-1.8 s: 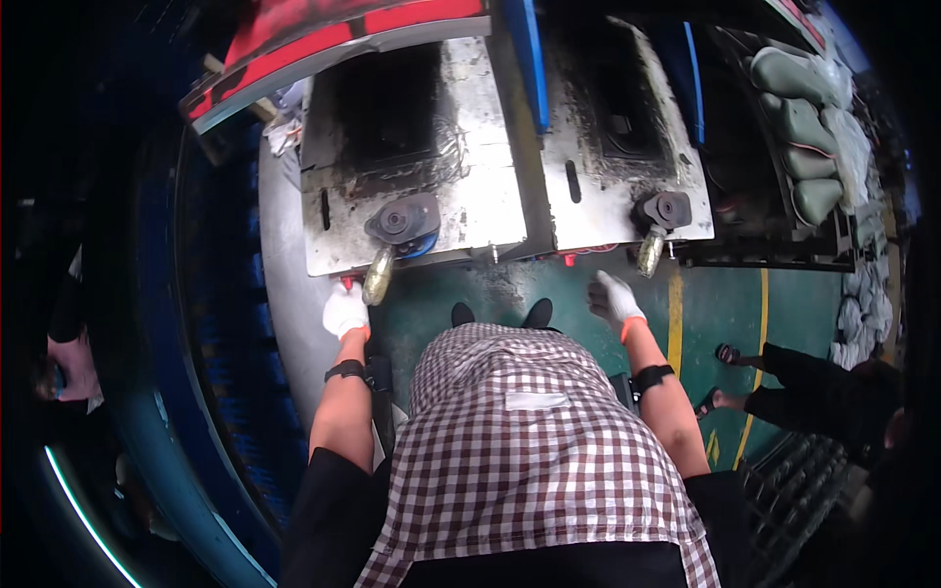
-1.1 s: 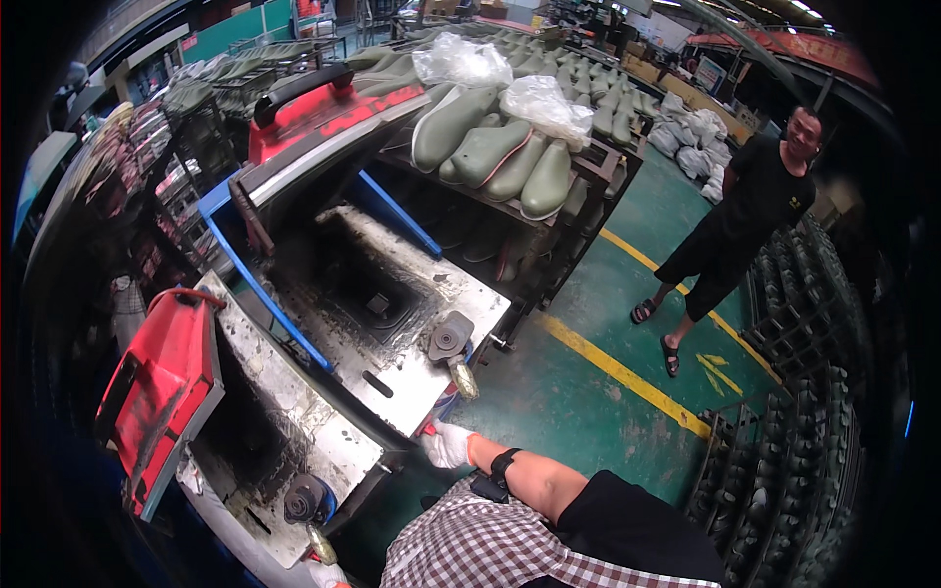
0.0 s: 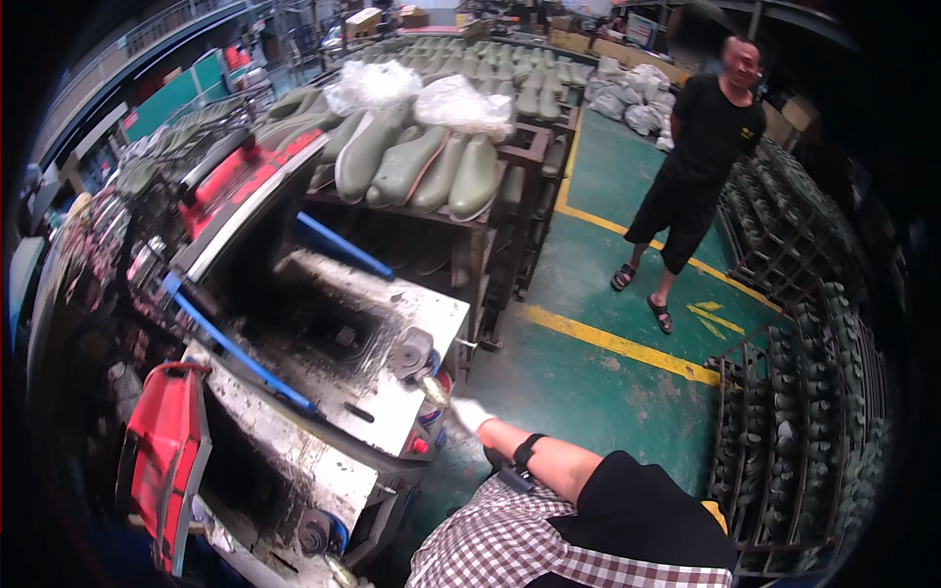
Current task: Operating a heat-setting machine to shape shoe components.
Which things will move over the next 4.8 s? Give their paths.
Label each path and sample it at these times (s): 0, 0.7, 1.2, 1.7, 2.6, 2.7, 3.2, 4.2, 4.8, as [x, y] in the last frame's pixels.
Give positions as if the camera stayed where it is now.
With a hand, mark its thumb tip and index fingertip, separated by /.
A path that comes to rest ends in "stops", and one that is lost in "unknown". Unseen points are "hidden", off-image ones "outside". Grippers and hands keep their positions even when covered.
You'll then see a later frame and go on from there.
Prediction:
brass-handled locking lever: [338, 570] [337, 548] [330, 560] [340, 566] [340, 566] [340, 566] [340, 566] [340, 566] [326, 551]
brass-handled locking lever: [434, 390] [440, 365] [447, 357] [444, 384] stops
left hand: [332, 546]/[345, 545] [358, 530]/[362, 531] [349, 551]/[347, 549] [307, 574]/[299, 573] [288, 556]/[272, 560] [287, 559]/[270, 562] [217, 518]/[189, 505] [180, 511]/[150, 502] [342, 545]/[300, 544]
right hand: [451, 395]/[446, 411] [445, 357]/[448, 347] [448, 349]/[454, 341] [458, 396]/[459, 393] [354, 478]/[338, 468] [355, 481]/[339, 470] [359, 465]/[343, 459] [357, 472]/[346, 468] [273, 405]/[260, 384]

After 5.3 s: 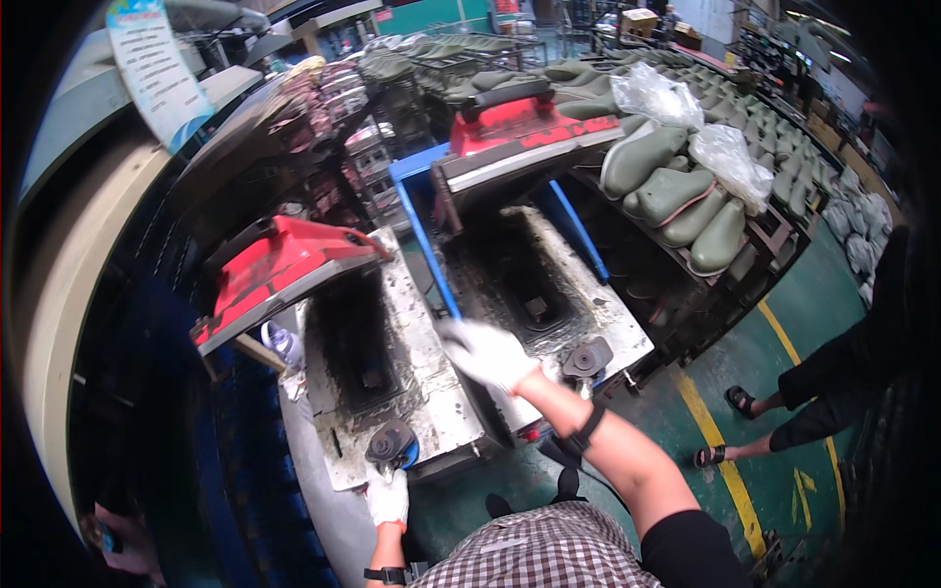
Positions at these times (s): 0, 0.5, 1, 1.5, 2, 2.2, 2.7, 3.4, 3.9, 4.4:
brass-handled locking lever: [385, 472] [390, 489] [390, 489] [390, 489] [378, 476] [386, 474] [390, 470] [387, 449] [387, 452] [389, 479]
left hand: [401, 474]/[365, 459] [380, 233]/[356, 220] [587, 405]/[563, 420] [583, 407]/[567, 398] [387, 466]/[363, 463] [396, 467]/[386, 473] [395, 466]/[394, 468] [398, 463]/[387, 445] [388, 469]/[367, 439] [400, 470]/[387, 461]
right hand: [447, 345]/[443, 327] [649, 416]/[648, 402] [644, 433]/[640, 426] [571, 407]/[560, 409] [558, 381]/[558, 386] [559, 383]/[563, 384] [567, 383]/[565, 389] [551, 393]/[548, 400] [554, 391]/[551, 402] [561, 391]/[559, 400]

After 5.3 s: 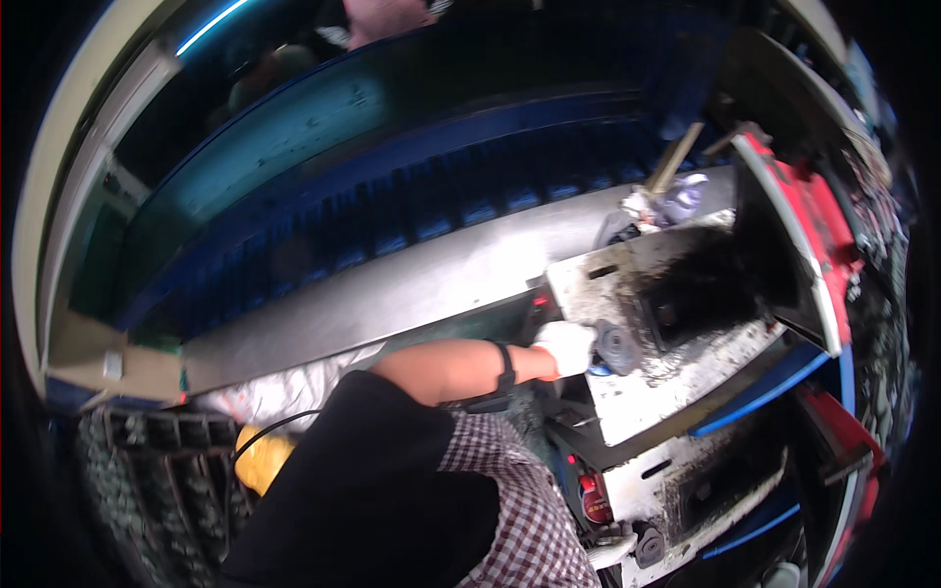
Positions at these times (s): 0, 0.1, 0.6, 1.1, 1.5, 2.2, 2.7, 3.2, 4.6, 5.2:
brass-handled locking lever: [587, 350] [592, 347] [592, 338] [593, 340] [591, 345] [587, 339] [583, 335] [586, 335] [574, 332] [574, 332]
left hand: [586, 352]/[582, 347] [591, 351]/[587, 347] [585, 345]/[586, 342] [587, 346]/[587, 343] [587, 345]/[584, 344] [580, 342]/[577, 332] [577, 340]/[574, 328] [582, 344]/[577, 329] [533, 319]/[530, 330] [414, 392]/[413, 390]
right hand: [639, 535]/[629, 523] [648, 534]/[638, 523] [661, 497]/[656, 493] [646, 480]/[648, 478] [633, 509]/[638, 506] [626, 538]/[614, 535] [613, 536]/[612, 550] [607, 390]/[624, 389] [631, 419]/[640, 413] [627, 405]/[635, 402]

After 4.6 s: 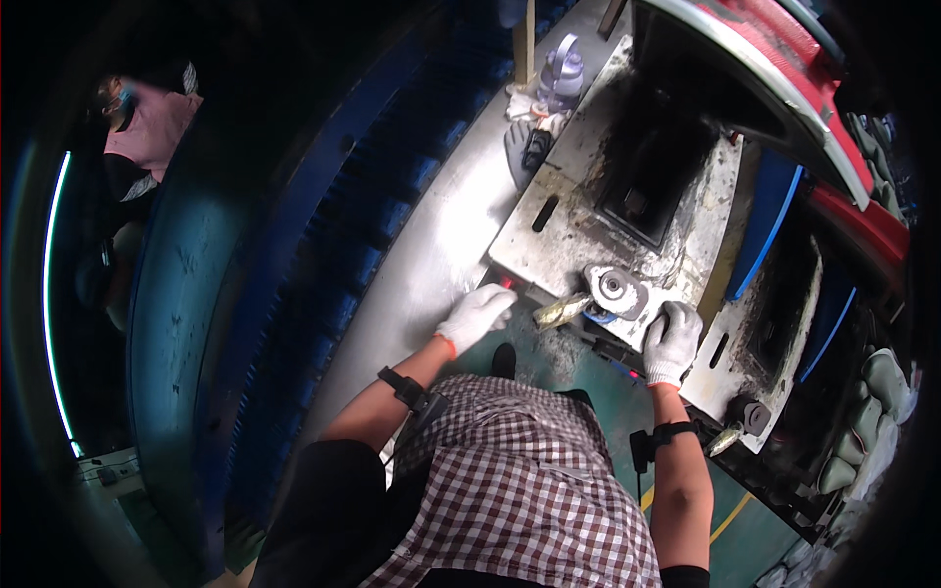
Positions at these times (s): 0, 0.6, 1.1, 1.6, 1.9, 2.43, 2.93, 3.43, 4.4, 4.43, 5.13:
brass-handled locking lever: [562, 310] [562, 310] [562, 310] [567, 289] [569, 289] [553, 284] [548, 283] [541, 286] [549, 296] [550, 295] [544, 289]
left hand: [510, 298]/[513, 305] [461, 414]/[459, 411] [527, 302]/[509, 261] [569, 298]/[553, 280] [574, 299]/[557, 284] [551, 300]/[553, 272] [555, 301]/[546, 282] [555, 299]/[543, 284] [563, 307]/[547, 299] [563, 306]/[547, 299] [563, 300]/[546, 290]
right hand: [665, 318]/[669, 307] [653, 310]/[658, 303] [648, 303]/[652, 299] [652, 306]/[657, 302] stops

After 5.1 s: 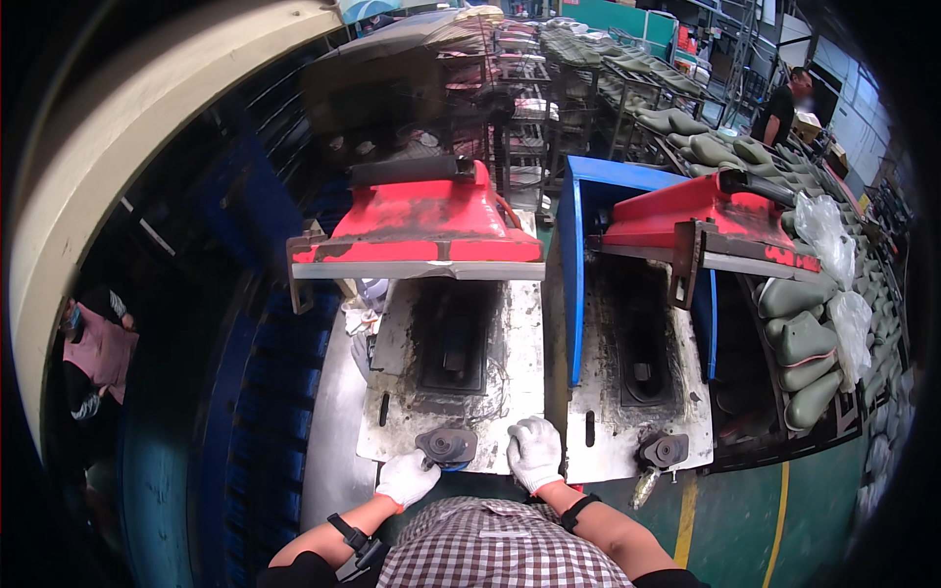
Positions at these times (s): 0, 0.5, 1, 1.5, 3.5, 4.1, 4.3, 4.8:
left hand: [438, 467]/[426, 465] [440, 458]/[429, 449] [436, 458]/[423, 449] [443, 464]/[430, 460] [445, 527]/[444, 531] [504, 567]/[509, 561] [506, 545]/[508, 538] [389, 480]/[391, 472]
right hand: [517, 438]/[515, 433] [544, 403]/[546, 391] [558, 466]/[560, 453] [554, 471]/[556, 461] [567, 556]/[570, 550] outside/[563, 586] [564, 575]/[564, 573] [571, 445]/[571, 435]

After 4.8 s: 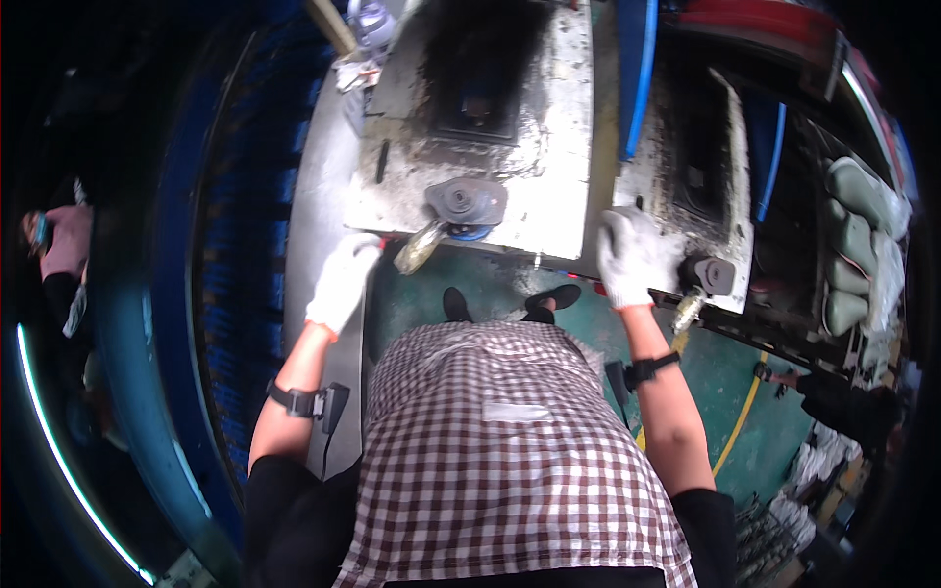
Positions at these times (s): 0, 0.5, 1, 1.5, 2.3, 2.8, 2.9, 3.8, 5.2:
brass-handled locking lever: [421, 245] [431, 227] [440, 227] [452, 224] [440, 237] [440, 237] [445, 230] [458, 221] [443, 228]
left hand: [378, 256]/[381, 247] [454, 230]/[440, 223] [461, 235]/[449, 225] [470, 229]/[459, 225] outside [423, 229]/[408, 215] [451, 251]/[435, 233] [461, 234]/[457, 223] [455, 240]/[445, 227]
right hand: [605, 231]/[608, 218] [610, 221]/[616, 211] [615, 223]/[620, 214] [625, 218]/[632, 207] [619, 218]/[626, 206] [623, 216]/[630, 207] [622, 214]/[630, 205] [626, 213]/[634, 204] [619, 217]/[622, 208]

